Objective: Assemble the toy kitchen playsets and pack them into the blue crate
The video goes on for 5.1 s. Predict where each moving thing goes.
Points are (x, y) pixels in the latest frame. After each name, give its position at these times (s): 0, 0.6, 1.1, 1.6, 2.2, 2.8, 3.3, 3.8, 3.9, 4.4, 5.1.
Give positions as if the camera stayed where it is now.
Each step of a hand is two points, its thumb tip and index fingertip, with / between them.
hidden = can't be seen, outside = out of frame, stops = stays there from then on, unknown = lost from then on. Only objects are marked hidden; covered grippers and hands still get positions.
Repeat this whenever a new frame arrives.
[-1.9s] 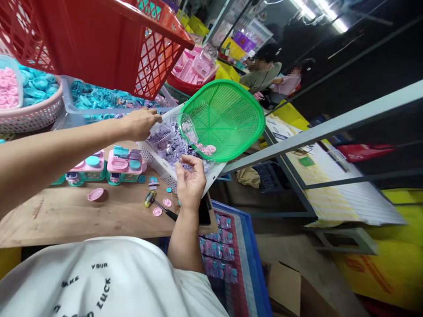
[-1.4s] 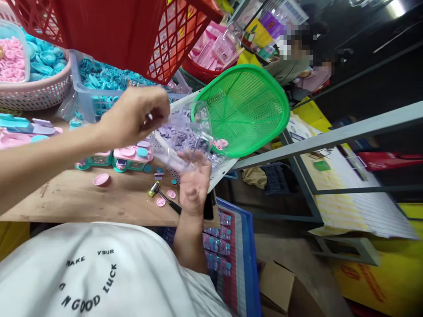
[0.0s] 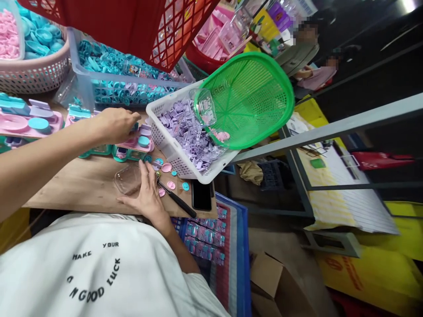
pink and teal toy kitchen: (135, 144) (133, 148) (138, 175) (137, 180) (138, 181) stops
clear plastic cover: (128, 180) (126, 180) (167, 178) (147, 178) (142, 178) (141, 180) (139, 179) (139, 178) (139, 178) (136, 177) (142, 180)
left hand: (135, 131)/(135, 119) (133, 136)/(128, 130) (139, 187)/(129, 158) (141, 201)/(137, 149) (140, 199)/(143, 161) (139, 200)/(141, 163) (141, 201)/(140, 165) (141, 200)/(141, 166) (141, 200)/(141, 166) (141, 199)/(141, 165) (140, 202)/(143, 168)
right hand: (117, 197)/(138, 160) (120, 194)/(131, 166) (161, 195)/(176, 156) (141, 202)/(131, 169) (132, 200)/(133, 170) (134, 203)/(128, 167) (136, 199)/(125, 168) (136, 201)/(124, 168) (137, 202)/(124, 167) (136, 197)/(116, 166) (140, 202)/(127, 169)

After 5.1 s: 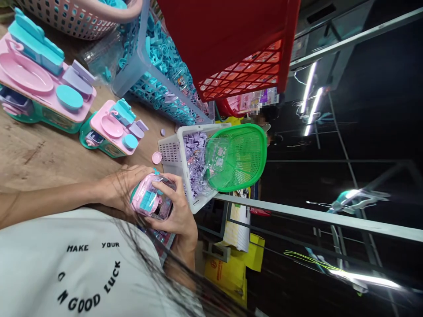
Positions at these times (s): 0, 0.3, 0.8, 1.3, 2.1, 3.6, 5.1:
pink and teal toy kitchen: (147, 196) (146, 195) (144, 193) (146, 193) (135, 181) (151, 141) (151, 141)
pink and teal toy kitchen: (113, 129) (113, 129) (113, 129) (113, 129) (113, 129) (115, 156) (121, 168)
clear plastic cover: (157, 198) (157, 197) (155, 196) (156, 197) (140, 182) (162, 139) (162, 139)
clear plastic cover: (216, 153) (216, 153) (216, 153) (216, 153) (216, 153) (136, 189) (138, 176)
left hand: (143, 217)/(155, 182) (144, 215)/(158, 180) (145, 213)/(157, 178) (143, 213)/(157, 175) (145, 207)/(161, 172) (130, 181)/(132, 130) (125, 190)/(122, 135)
right hand: (146, 218)/(149, 184) (147, 216)/(147, 181) (145, 216)/(147, 178) (143, 215)/(148, 175) (140, 206)/(142, 171) (157, 194)/(142, 198) (134, 206)/(123, 168)

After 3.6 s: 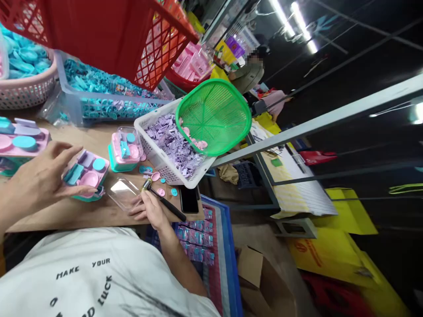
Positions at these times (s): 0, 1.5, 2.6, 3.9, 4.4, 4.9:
pink and teal toy kitchen: (85, 174) (105, 182) (112, 185) (105, 182) (85, 169) (95, 137)
clear plastic cover: (125, 195) (100, 179) (100, 180) (98, 179) (83, 163) (95, 127)
left hand: (90, 184)/(85, 149) (110, 198)/(87, 157) (111, 200)/(92, 160) (103, 196)/(88, 163) unknown
right hand: (140, 190)/(136, 201) (107, 203)/(76, 176) (102, 198)/(74, 176) (96, 199)/(64, 173) (80, 185)/(59, 158) (152, 130)/(162, 124)

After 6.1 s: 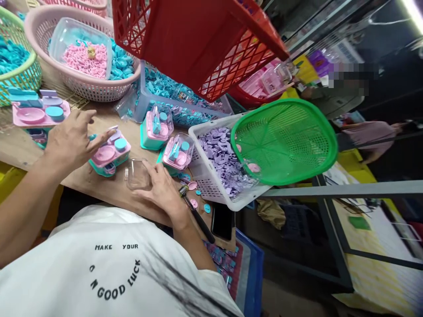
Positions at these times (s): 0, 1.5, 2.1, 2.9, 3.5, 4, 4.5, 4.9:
pink and teal toy kitchen: (110, 153) (143, 168) (146, 172) (149, 174) (147, 173) stops
clear plastic cover: (137, 174) (138, 159) (135, 162) (135, 164) (135, 161) (131, 157) (132, 158) (134, 159)
left hand: (116, 127)/(96, 112) (137, 181)/(133, 146) (139, 183)/(136, 149) (139, 184)/(136, 148) (140, 186)/(136, 150) (139, 183)/(135, 152) (140, 184)/(136, 151) (139, 181)/(135, 148)
right hand: (135, 191)/(140, 162) (130, 181)/(132, 135) (134, 184)/(121, 139) (134, 184)/(122, 147) (135, 184)/(119, 147) (129, 180)/(111, 145) (134, 182)/(115, 145) (133, 179)/(119, 144)

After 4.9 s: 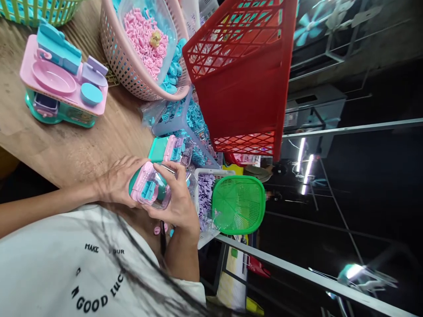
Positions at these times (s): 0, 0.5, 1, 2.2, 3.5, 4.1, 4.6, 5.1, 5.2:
pink and teal toy kitchen: (145, 184) (145, 186) (146, 186) (146, 187) (147, 188) (145, 188) (144, 188) (142, 183) (141, 176)
clear plastic cover: (158, 188) (160, 189) (160, 188) (161, 187) (160, 188) (159, 190) (158, 190) (155, 185) (154, 178)
left hand: (142, 202)/(151, 165) (140, 202)/(151, 166) (139, 204)/(150, 166) (141, 204)/(152, 165) (142, 202)/(152, 169) (146, 202)/(152, 172) (145, 202)/(152, 170) (141, 200)/(152, 164) (141, 196)/(149, 157)

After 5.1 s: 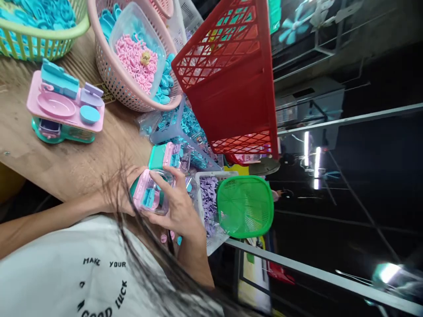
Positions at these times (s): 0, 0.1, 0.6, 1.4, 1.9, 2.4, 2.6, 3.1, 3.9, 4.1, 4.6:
pink and teal toy kitchen: hidden hidden (196, 203) (195, 208) (184, 195) (184, 195) (184, 195) (184, 195) (184, 195) (184, 195) hidden
pink and teal toy kitchen: (145, 192) (143, 185) (147, 153) stops
pink and teal toy kitchen: (65, 105) (65, 105) (73, 122) (83, 146) (89, 150) (102, 157) (105, 170) (128, 192) (132, 196) stops
clear plastic cover: hidden hidden hidden (196, 200) (188, 191) (188, 191) (188, 191) (188, 191) (188, 191) (188, 191) hidden
clear plastic cover: (157, 194) (156, 186) (157, 150) stops
clear plastic cover: hidden hidden hidden (202, 226) (134, 201) (132, 200) (136, 209) (146, 211) (138, 202) stops
right hand: (144, 213)/(148, 174) (145, 205)/(153, 174) (210, 154)/(222, 135) (203, 218)/(226, 212) (141, 213)/(148, 202) (126, 227)/(131, 183) (133, 233)/(136, 184) (136, 232)/(138, 171) (130, 220)/(129, 174) (124, 225)/(127, 172) (126, 222)/(125, 173)

